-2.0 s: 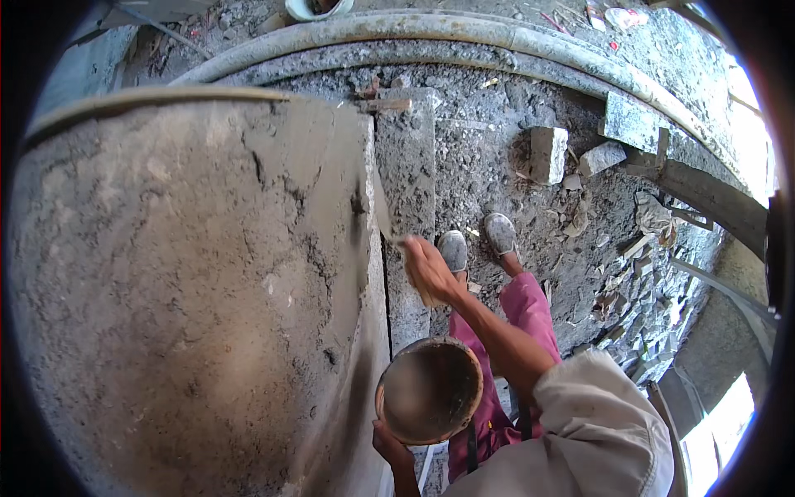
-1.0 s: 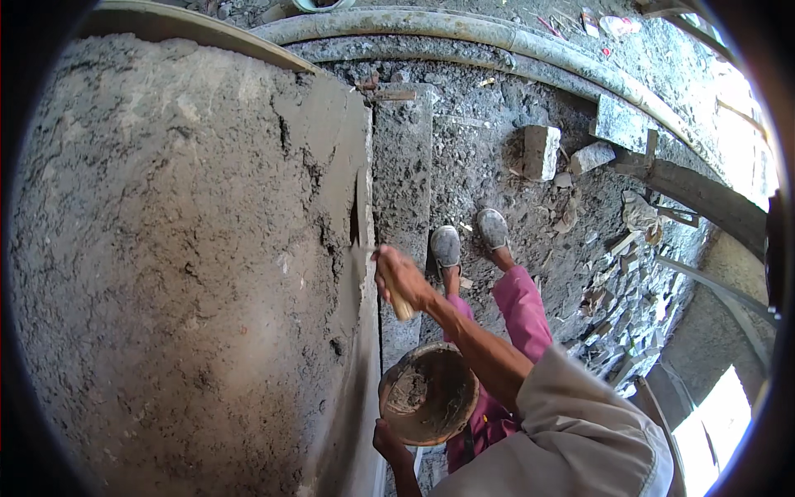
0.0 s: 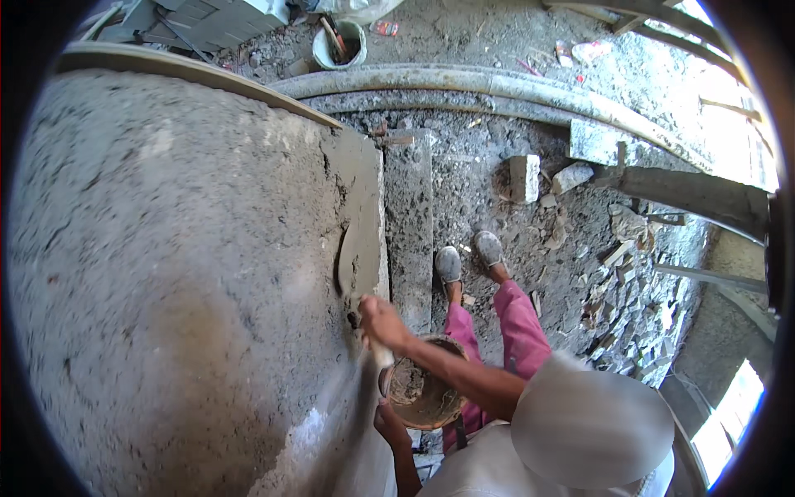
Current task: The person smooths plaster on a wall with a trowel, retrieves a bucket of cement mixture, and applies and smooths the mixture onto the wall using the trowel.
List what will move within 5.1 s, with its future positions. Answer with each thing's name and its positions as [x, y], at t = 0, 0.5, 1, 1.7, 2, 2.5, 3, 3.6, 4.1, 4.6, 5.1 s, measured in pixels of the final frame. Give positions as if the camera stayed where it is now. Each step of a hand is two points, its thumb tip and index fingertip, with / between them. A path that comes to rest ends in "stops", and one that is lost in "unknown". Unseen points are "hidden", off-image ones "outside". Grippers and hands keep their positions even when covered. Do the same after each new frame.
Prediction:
steel trowel with wooden handle: [358, 273] [499, 378] [555, 414] [569, 396] [612, 401] [627, 377] [696, 371] [689, 354] [705, 419] [730, 400] [726, 399]
orange-brown mortar bucket: [424, 385] [427, 372] [488, 392] [616, 307] [694, 305] [735, 340] [751, 326] hidden hidden hidden hidden
left hand: [383, 400]/[391, 396] [360, 366]/[364, 351] [477, 347]/[465, 340] [596, 276]/[581, 281] [691, 255]/[678, 255] [737, 301]/[729, 298] [758, 300]/[751, 293] unknown
right hand: [366, 295]/[359, 310] [454, 354]/[445, 350] [530, 417]/[535, 417] [556, 402]/[551, 401] [606, 402]/[602, 400] [629, 378]/[623, 376] [694, 373]/[690, 372] [693, 352]/[689, 350] [706, 407]/[703, 412] [724, 398]/[725, 403] [722, 397]/[722, 401]

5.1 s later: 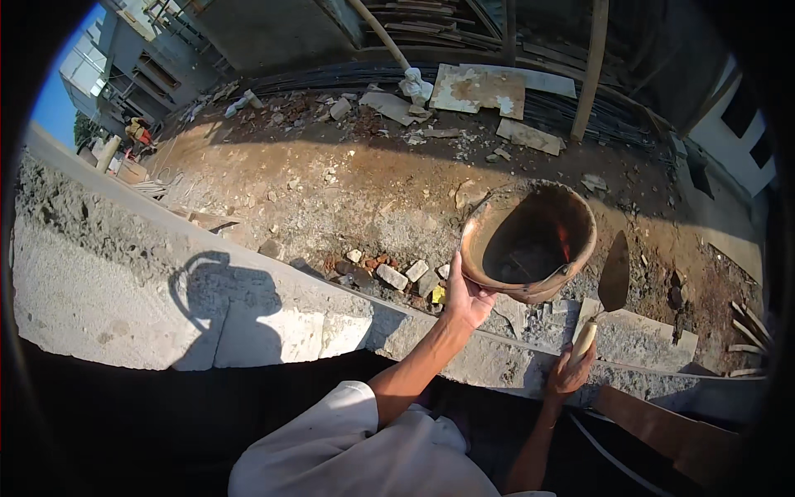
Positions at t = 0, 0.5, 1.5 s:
steel trowel with wooden handle: [611, 288] [616, 304] [611, 294]
orange-brown mortar bucket: [528, 242] [484, 233] [306, 224]
left hand: [455, 251]/[482, 251] [448, 251]/[462, 264] [493, 290]/[490, 267]
right hand: [571, 349]/[592, 341] [563, 364]/[591, 361] [571, 353]/[592, 347]

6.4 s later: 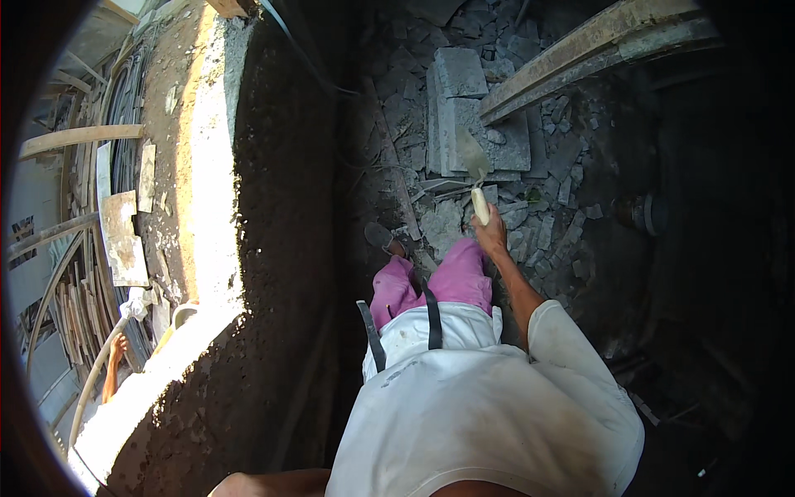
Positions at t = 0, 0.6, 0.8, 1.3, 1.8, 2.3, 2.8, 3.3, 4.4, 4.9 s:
steel trowel with wooden handle: [475, 164] [396, 273] [394, 277] [396, 262] [383, 262] [385, 262] [383, 261] [382, 259] [462, 189] [503, 206]
white ceramic tile piece: [452, 195] [452, 195] [452, 195] [452, 195] [453, 195] [453, 201] [452, 191] [460, 233] hidden hidden
left hand: outside [408, 303]/[403, 306] [410, 307]/[402, 309] [410, 294]/[409, 297] [403, 291]/[389, 288] [400, 291]/[391, 289] [397, 289]/[390, 290] [396, 287]/[398, 290] [487, 256]/[449, 237] [218, 249]/[241, 206]
right hand: [474, 217]/[486, 207] [443, 232]/[434, 219] [442, 193]/[437, 184] [452, 191]/[449, 190] [444, 197]/[446, 194] [450, 200]/[451, 202] [456, 191]/[457, 193] [474, 241]/[477, 244] [469, 242]/[447, 237] [500, 249]/[507, 239]

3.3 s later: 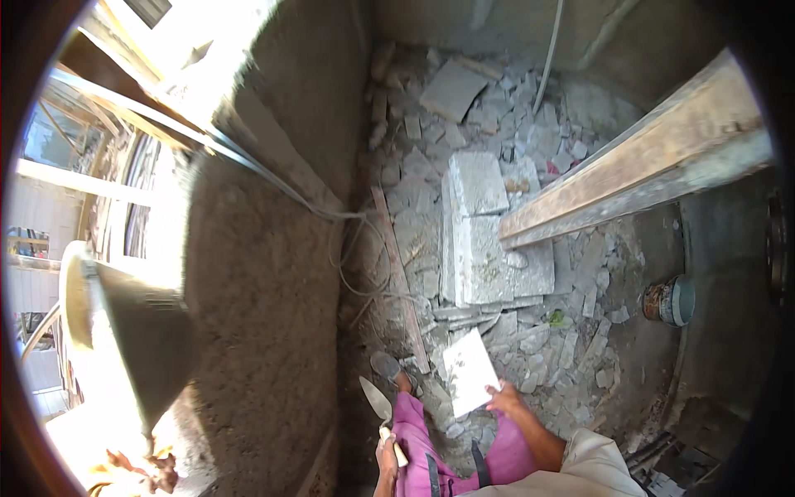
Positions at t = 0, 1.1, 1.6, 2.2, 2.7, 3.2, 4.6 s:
steel trowel with wooden handle: [379, 405] [461, 389] [518, 354] [468, 442] [461, 445] [468, 460] [588, 472]
gray-green cement bucket with wire handle: [124, 338] [124, 338] [124, 338] [124, 338] [124, 338] [124, 338] [582, 351]
left hand: [392, 436]/[396, 437] [484, 461]/[442, 439] [167, 476]/[188, 420] unknown
right hand: [484, 386]/[488, 386] [466, 442]/[444, 424] [512, 400]/[521, 387] [458, 440]/[474, 434] [432, 470]/[442, 458] [434, 484]/[442, 478] [561, 488]/[560, 488]

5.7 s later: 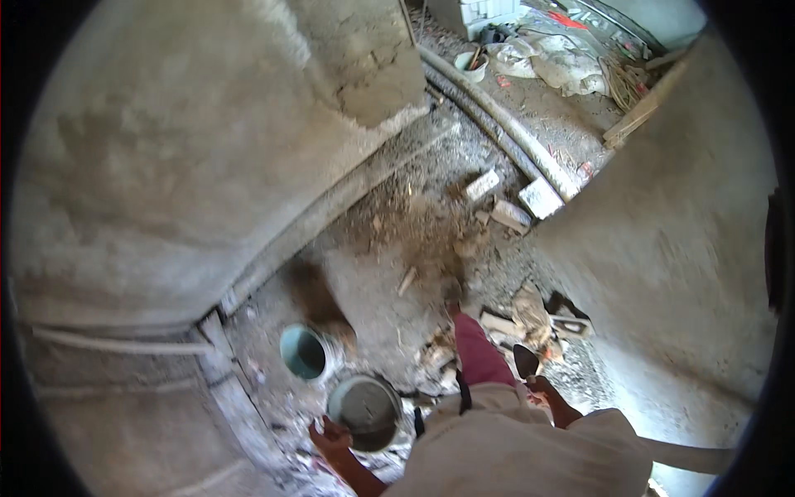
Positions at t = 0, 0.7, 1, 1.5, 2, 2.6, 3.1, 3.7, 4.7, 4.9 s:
steel trowel with wooden handle: [527, 364] [480, 251] [429, 318] [343, 121] [332, 90] [330, 95] [375, 203] [406, 193] [386, 192] [378, 168]
gray-green cement bucket with wire handle: [365, 414] [330, 213] [339, 193] [337, 196] [319, 192] [311, 178] [357, 172] [393, 172] stops
left hand: [313, 416]/[326, 410] [304, 201]/[311, 204] [339, 184]/[342, 190] [336, 187]/[337, 198] [314, 186]/[313, 194] [314, 177]/[311, 183] [357, 173]/[357, 181] [364, 181]/[364, 186] [293, 236]/[292, 232] [291, 254]/[295, 237]
right hand: [526, 380]/[529, 383] [471, 282]/[476, 281] [401, 329]/[411, 332] [343, 128]/[342, 136] [327, 100]/[325, 109] [320, 111]/[321, 119] [351, 209]/[360, 219] [394, 206]/[402, 208] [379, 202]/[381, 211] [368, 181]/[365, 187]

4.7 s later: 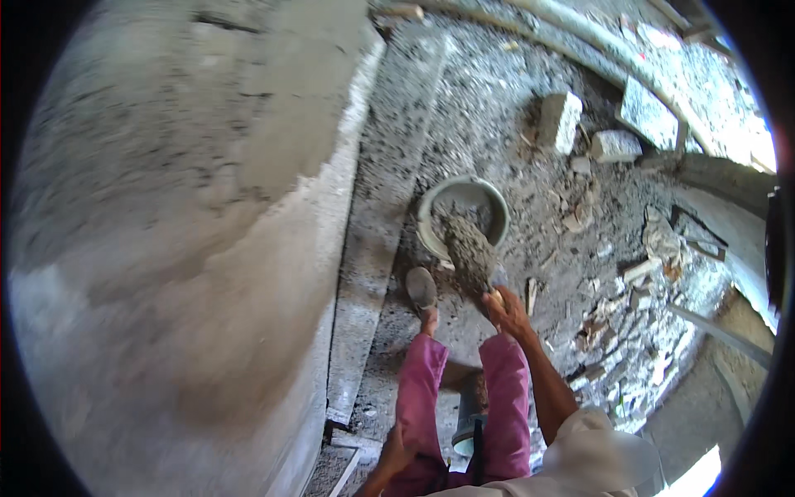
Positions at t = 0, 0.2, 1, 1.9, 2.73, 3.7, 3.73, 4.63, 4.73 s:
steel trowel with wooden handle: [472, 261] [460, 265] [113, 252] [292, 203] [446, 273] [253, 179] [243, 184] [230, 153] [200, 168]
left hand: [416, 432]/[396, 413] [430, 442]/[407, 417] unknown
right hand: [486, 296]/[491, 297] [480, 320]/[467, 317] [128, 379]/[145, 342] [264, 256]/[290, 256] [392, 356]/[395, 331] [270, 210]/[250, 232] [261, 219]/[244, 245] [236, 199]/[225, 232] [205, 229]/[206, 266]

